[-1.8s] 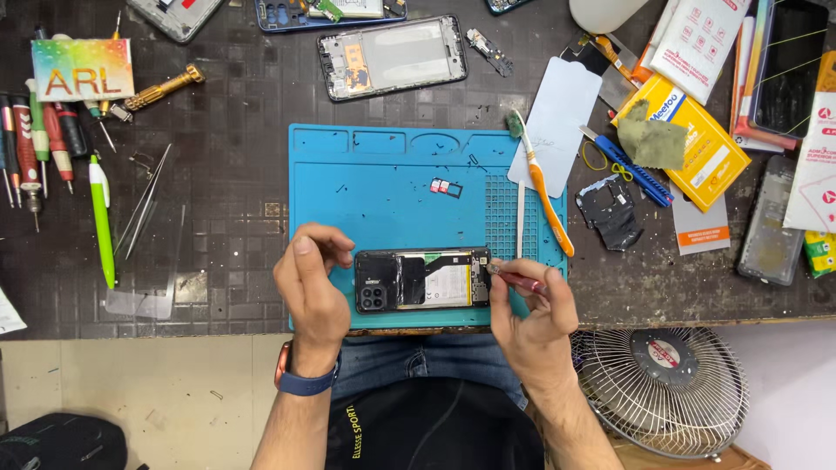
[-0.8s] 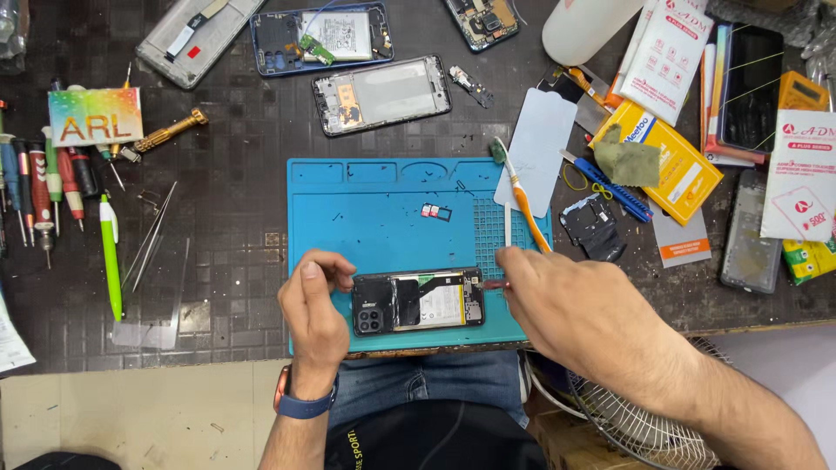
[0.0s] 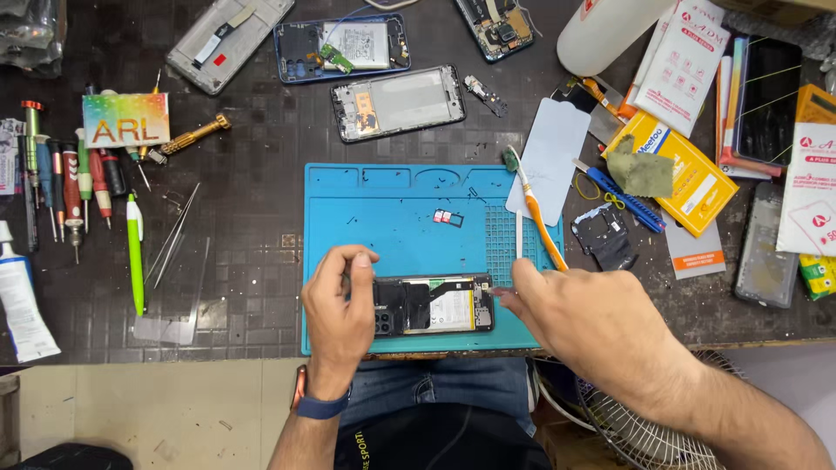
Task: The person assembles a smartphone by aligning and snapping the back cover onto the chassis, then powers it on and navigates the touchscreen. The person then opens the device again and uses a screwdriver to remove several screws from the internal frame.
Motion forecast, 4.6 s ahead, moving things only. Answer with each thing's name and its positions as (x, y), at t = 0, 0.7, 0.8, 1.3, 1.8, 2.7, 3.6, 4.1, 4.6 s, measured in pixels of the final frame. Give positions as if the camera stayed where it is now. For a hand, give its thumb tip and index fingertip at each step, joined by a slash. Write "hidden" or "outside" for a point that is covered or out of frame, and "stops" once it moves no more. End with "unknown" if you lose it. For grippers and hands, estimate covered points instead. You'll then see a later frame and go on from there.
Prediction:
pink precision screwdriver: (500, 292) (517, 290) (521, 292) (547, 338) (532, 342) (467, 290) (405, 265) hidden hidden
left hand: (364, 253)/(372, 258) (393, 223)/(381, 224) (389, 223)/(378, 223) (418, 282)/(445, 293) (441, 295)/(466, 304) (286, 266)/(315, 246) (282, 266)/(310, 249) (279, 267)/(307, 248) (276, 268)/(305, 249)
right hand: (506, 305)/(535, 291) (500, 302)/(523, 270) (498, 301)/(527, 267) (495, 321)/(595, 324) (484, 319)/(570, 339) (438, 294)/(510, 264) (392, 278)/(410, 240) (367, 287)/(350, 272) (370, 267)/(388, 246)

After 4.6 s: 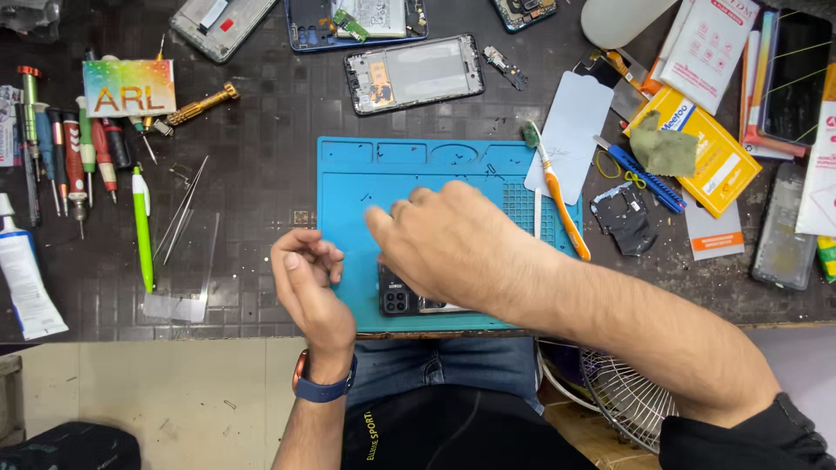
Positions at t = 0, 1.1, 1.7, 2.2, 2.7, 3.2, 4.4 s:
pink precision screwdriver: hidden hidden (505, 228) (556, 249) (577, 253) (592, 268) (563, 333)
left hand: (287, 254)/(316, 235) (295, 250)/(320, 233) (350, 238)/(352, 236) (430, 209)/(422, 193) (436, 208)/(420, 210) (449, 250)/(469, 277) (474, 278)/(483, 300)
right hand: (386, 256)/(405, 235) (373, 267)/(412, 245) (495, 232)/(530, 197) (549, 247)/(587, 235) (577, 252)/(619, 233) (565, 270)/(653, 245) (503, 314)/(604, 319)

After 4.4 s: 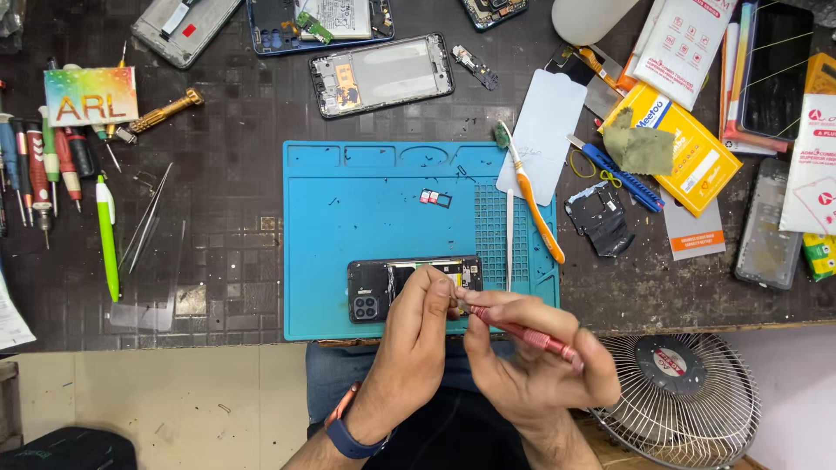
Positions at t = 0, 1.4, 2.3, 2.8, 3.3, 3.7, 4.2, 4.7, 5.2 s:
pink precision screwdriver: (529, 336) hidden hidden hidden hidden (444, 331) (524, 320) (563, 320) (559, 338)
left hand: (443, 278)/(455, 300) (253, 242)/(299, 242) (256, 245)/(299, 243) (259, 244)/(302, 242) (295, 225)/(320, 230) (412, 193)/(401, 183) (418, 189)/(408, 185) (396, 244)/(418, 267) (453, 297)/(460, 319)
right hand: (472, 315)/(565, 322) (388, 345)/(371, 319) (384, 339)/(408, 320) (403, 334)/(411, 316) (387, 341)/(383, 325) (426, 334)/(420, 322) (504, 319)/(555, 298) (520, 323)/(632, 286) (500, 325)/(624, 324)

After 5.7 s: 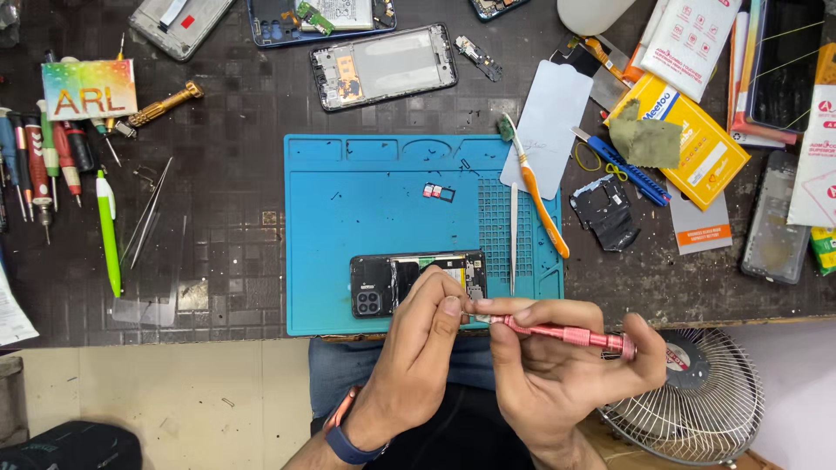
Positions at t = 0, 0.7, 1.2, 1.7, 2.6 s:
pink precision screwdriver: (559, 333) (543, 328) (394, 294) (372, 297) hidden
left hand: (454, 294)/(460, 314) (431, 290)/(454, 295) (216, 250)/(292, 236) stops
right hand: (501, 323)/(615, 313) (488, 320)/(611, 308) (379, 311)/(411, 263) (367, 314)/(372, 273) (358, 343)/(357, 334)

